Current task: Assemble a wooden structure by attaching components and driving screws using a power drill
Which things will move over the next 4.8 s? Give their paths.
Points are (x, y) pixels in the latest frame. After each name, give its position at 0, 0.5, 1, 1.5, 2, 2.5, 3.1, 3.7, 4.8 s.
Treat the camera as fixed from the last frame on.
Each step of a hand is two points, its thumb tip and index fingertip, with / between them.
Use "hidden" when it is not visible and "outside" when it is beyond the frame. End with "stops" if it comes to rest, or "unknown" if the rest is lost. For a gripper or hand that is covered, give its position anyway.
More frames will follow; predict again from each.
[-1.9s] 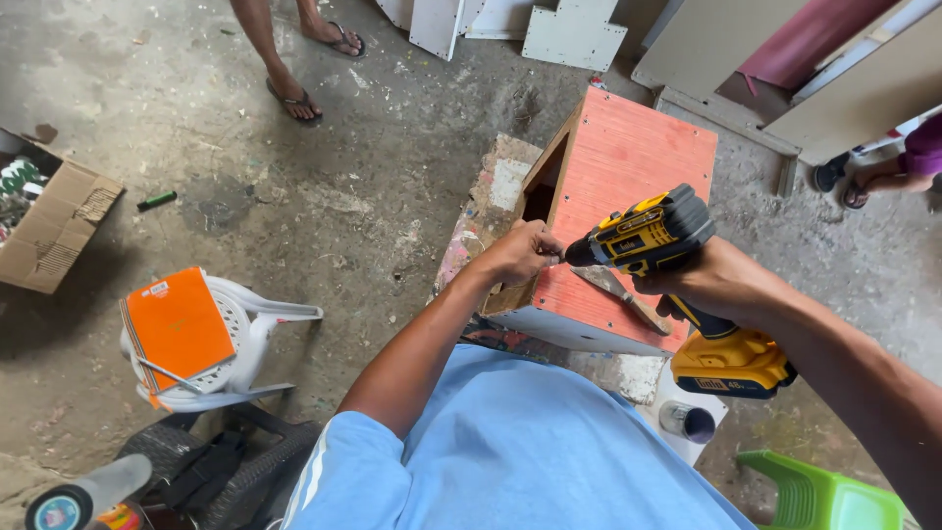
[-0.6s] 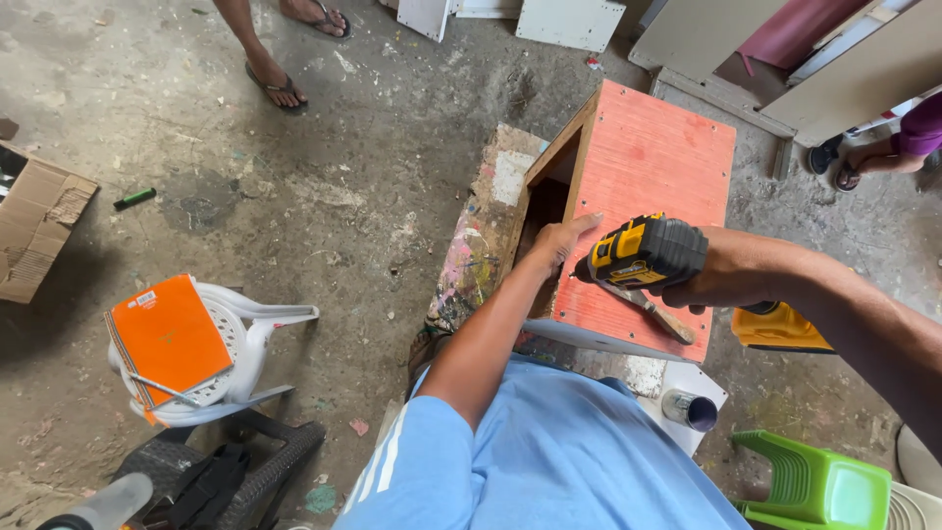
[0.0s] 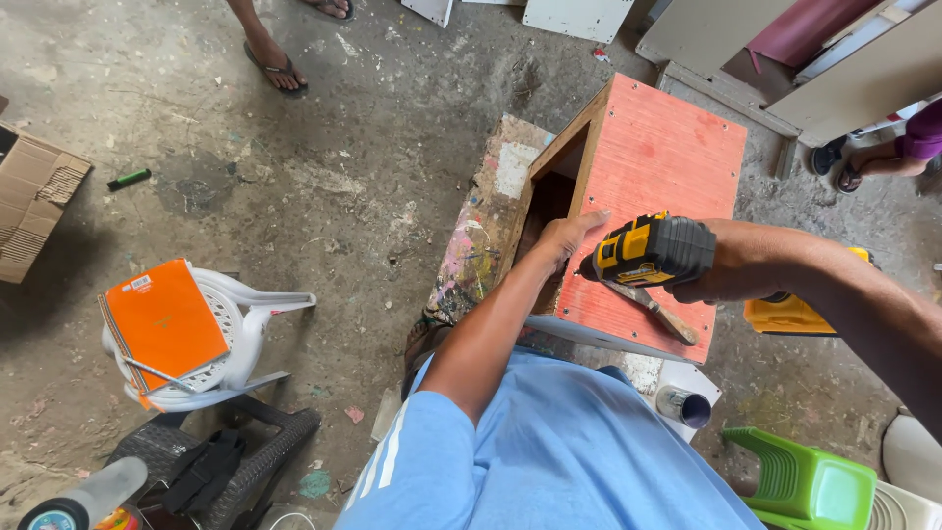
yellow and black cordless drill: (680, 265) (684, 261) (680, 261) (674, 262) (674, 255) (672, 265) (678, 264) (679, 263) (744, 259)
left hand: (609, 213)/(601, 222) (608, 215)/(600, 221) (609, 214)/(601, 221) (607, 214)/(600, 220) (605, 215)/(600, 220) (608, 214)/(602, 221) (608, 214)/(602, 220) (608, 212)/(604, 221) (614, 241)/(573, 219)
right hand: (692, 290)/(677, 283) (685, 291)/(674, 290) (684, 288)/(668, 286) (678, 289)/(667, 284) (682, 282)/(674, 280) (674, 293)/(643, 281) (674, 290)/(642, 273) (674, 285)/(647, 279) (734, 298)/(721, 206)

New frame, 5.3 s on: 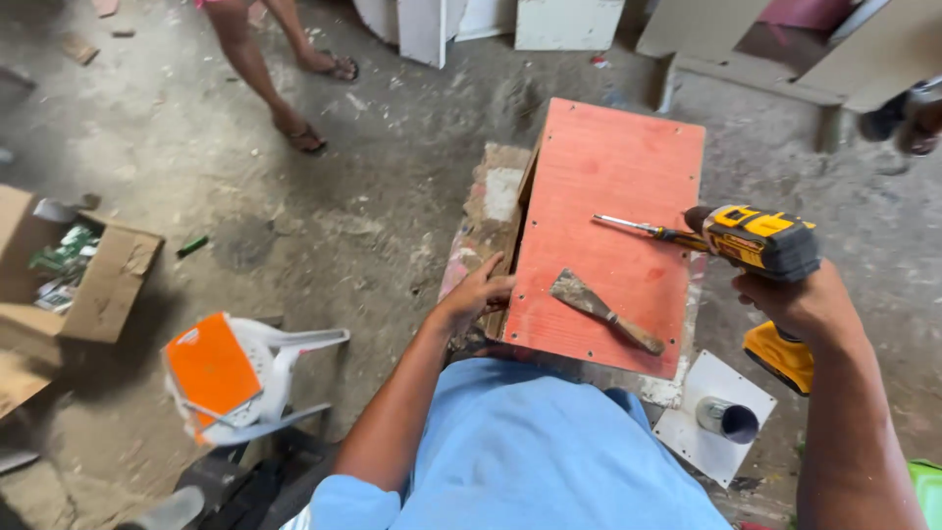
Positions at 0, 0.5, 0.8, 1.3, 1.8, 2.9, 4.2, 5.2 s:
yellow and black cordless drill: (768, 265) (815, 239) (825, 306) (767, 392) (742, 313) (691, 269) (678, 315) (678, 315)
black and yellow screwdriver: (655, 231) (655, 231) (645, 232) (496, 240) (431, 292) (475, 295) (485, 262) (457, 259)
putty knife with wooden handle: (608, 314) (608, 314) (608, 314) (608, 314) (608, 314) (608, 314) (608, 314) (439, 321)
left hand: (512, 280)/(503, 255) (549, 259)/(548, 217) (649, 242)/(660, 221) (525, 263)/(517, 270) (490, 310)/(465, 316) (518, 283)/(495, 278) (511, 268)/(513, 259) (482, 279)/(462, 278)
right hand: (742, 284)/(745, 265) (792, 239)/(801, 229) (808, 307)/(809, 302) (756, 388)/(753, 383) (734, 312)/(731, 308) (674, 259)/(687, 257) (717, 389)/(731, 388) (593, 355)/(671, 296)

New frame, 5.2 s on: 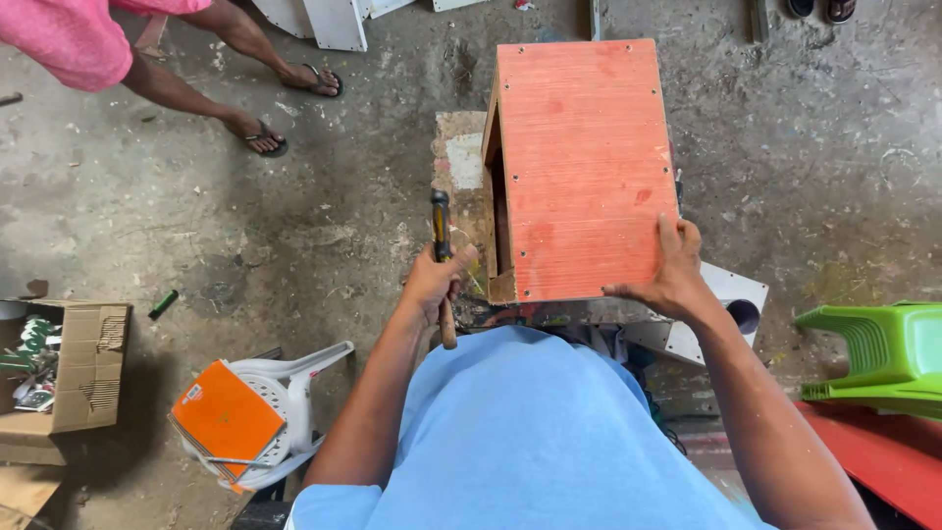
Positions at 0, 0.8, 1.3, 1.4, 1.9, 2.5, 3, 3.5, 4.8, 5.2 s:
yellow and black cordless drill: (666, 232) (666, 232) (666, 232) (666, 232) (666, 232) (666, 232) (666, 232) hidden (656, 233) (688, 238)
wooden box with red and white panels: (581, 174) (593, 143) (601, 118) (601, 116) (585, 98) (594, 100) (570, 203) (570, 204) (560, 198) (560, 198)
black and yellow screwdriver: (442, 238) (496, 164) (490, 73) (488, 56) (473, 77) (487, 35) (474, 136) (439, 152) (540, 169) (561, 165)
putty knife with wooden handle: (446, 302) (490, 215) (492, 154) (493, 138) (488, 157) (489, 134) (477, 207) (455, 219) (567, 213) (576, 229)
left hand: (476, 249)/(456, 254) (530, 186)/(504, 185) (522, 98)/(498, 100) (522, 79)/(496, 85) (511, 89)/(484, 94) (510, 45)/(491, 74) (499, 138)/(474, 158) (467, 155)/(456, 174) (588, 225)/(555, 196) (510, 217)/(489, 200)
right hand: (603, 291)/(660, 214) (669, 140)/(684, 141) (727, 93)/(727, 73) (710, 121)/(718, 96) (658, 129)/(657, 120) (678, 72)/(679, 64) (626, 168)/(640, 148) (642, 170)/(664, 162) (637, 242)/(664, 239) (697, 235)/(707, 230)

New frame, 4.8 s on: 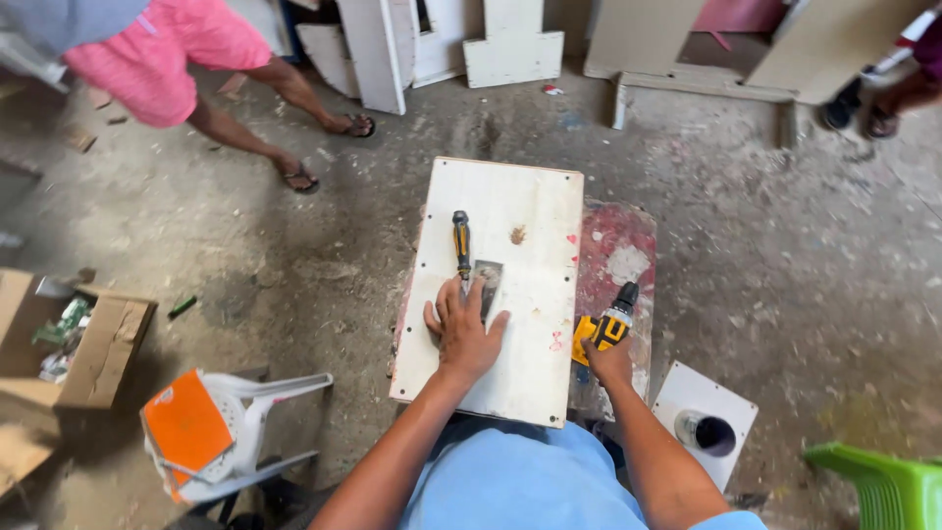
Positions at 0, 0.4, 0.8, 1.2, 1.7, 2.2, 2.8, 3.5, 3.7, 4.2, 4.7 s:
yellow and black cordless drill: (606, 331) (632, 343) (781, 427) (672, 459) (626, 526) (623, 522) (646, 483) (624, 509) (617, 502) (620, 505) (631, 507)
left hand: (508, 316)/(482, 283) (412, 300)/(394, 282) (752, 447)/(770, 357) (644, 464)/(669, 389) (613, 495)/(637, 463) (607, 455)/(648, 439) (580, 485)/(601, 414) (616, 438)/(637, 426) (613, 433)/(638, 425) (614, 431)/(637, 423) (609, 432)/(631, 430)
right hand: (584, 337)/(618, 338) (640, 342)/(657, 338) (771, 433)/(818, 370) (632, 447)/(647, 411) (589, 522)/(585, 491) (581, 514)/(581, 502) (631, 511)/(628, 491) (564, 488)/(579, 482) (561, 483)/(573, 474) (567, 490)/(577, 476) (586, 500)/(590, 483)

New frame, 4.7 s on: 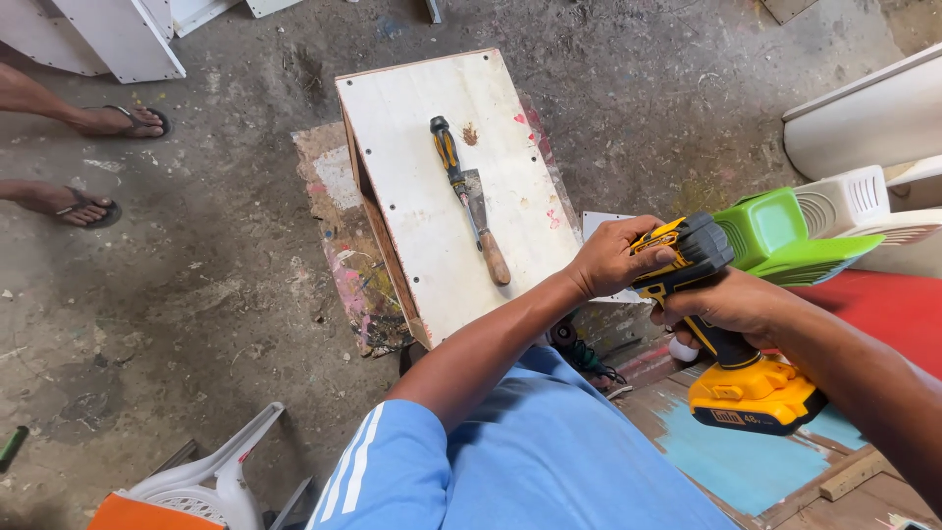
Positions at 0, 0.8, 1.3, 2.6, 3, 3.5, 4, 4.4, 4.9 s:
yellow and black cordless drill: (704, 302) (706, 292) (708, 297) (750, 342) (764, 377) (761, 383) (746, 387) (667, 354) (559, 237)
left hand: (672, 251)/(670, 247) (589, 269)/(591, 259) (585, 266)/(588, 255) (591, 277)/(592, 278) (585, 272)/(580, 276) (589, 274)/(588, 277) (525, 177)/(527, 190) (391, 277)/(395, 283) (373, 324)/(380, 314)
right hand: (668, 319)/(659, 307) (677, 316)/(648, 313) (682, 319)/(657, 305) (714, 343)/(691, 314) (730, 372)/(719, 327) (728, 373)/(716, 339) (713, 375)/(699, 346) (640, 369)/(639, 337) (542, 243)/(522, 155)

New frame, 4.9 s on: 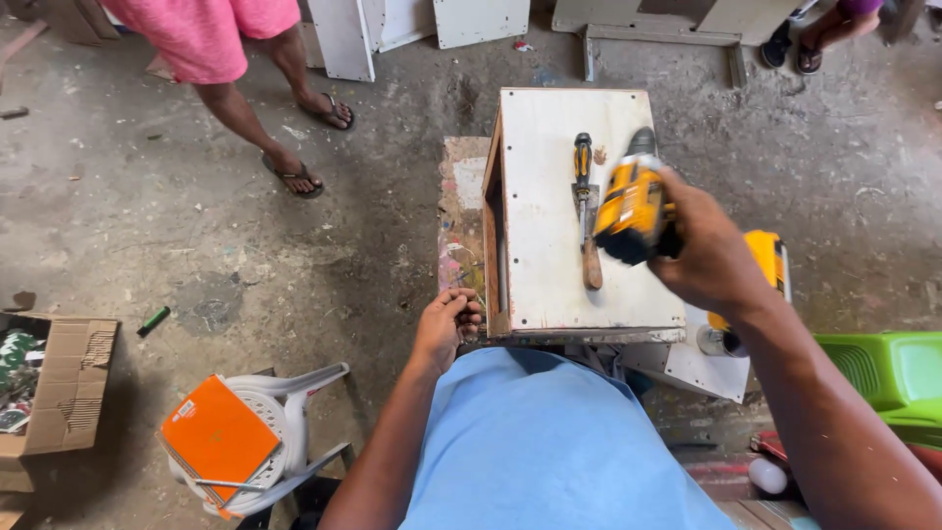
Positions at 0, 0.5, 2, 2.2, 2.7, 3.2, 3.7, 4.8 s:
yellow and black cordless drill: (670, 236) (540, 275) (555, 189) stops
putty knife with wooden handle: (589, 238) (589, 238) (731, 335) (723, 368) (710, 374) (699, 377) (697, 376) (694, 362)
left hand: (464, 298)/(473, 292) (510, 284)/(492, 277) (653, 349)/(659, 308) (644, 336)/(676, 299) (648, 325)/(684, 300) (643, 338)/(679, 304) (641, 335)/(674, 303) (642, 340)/(672, 300)
right hand: (647, 252)/(653, 165) (535, 306)/(523, 244) (722, 313)/(722, 316) (701, 323)/(710, 336) (683, 329)/(688, 347) (674, 330)/(671, 351) (672, 326)/(673, 346) (671, 337)/(681, 341)

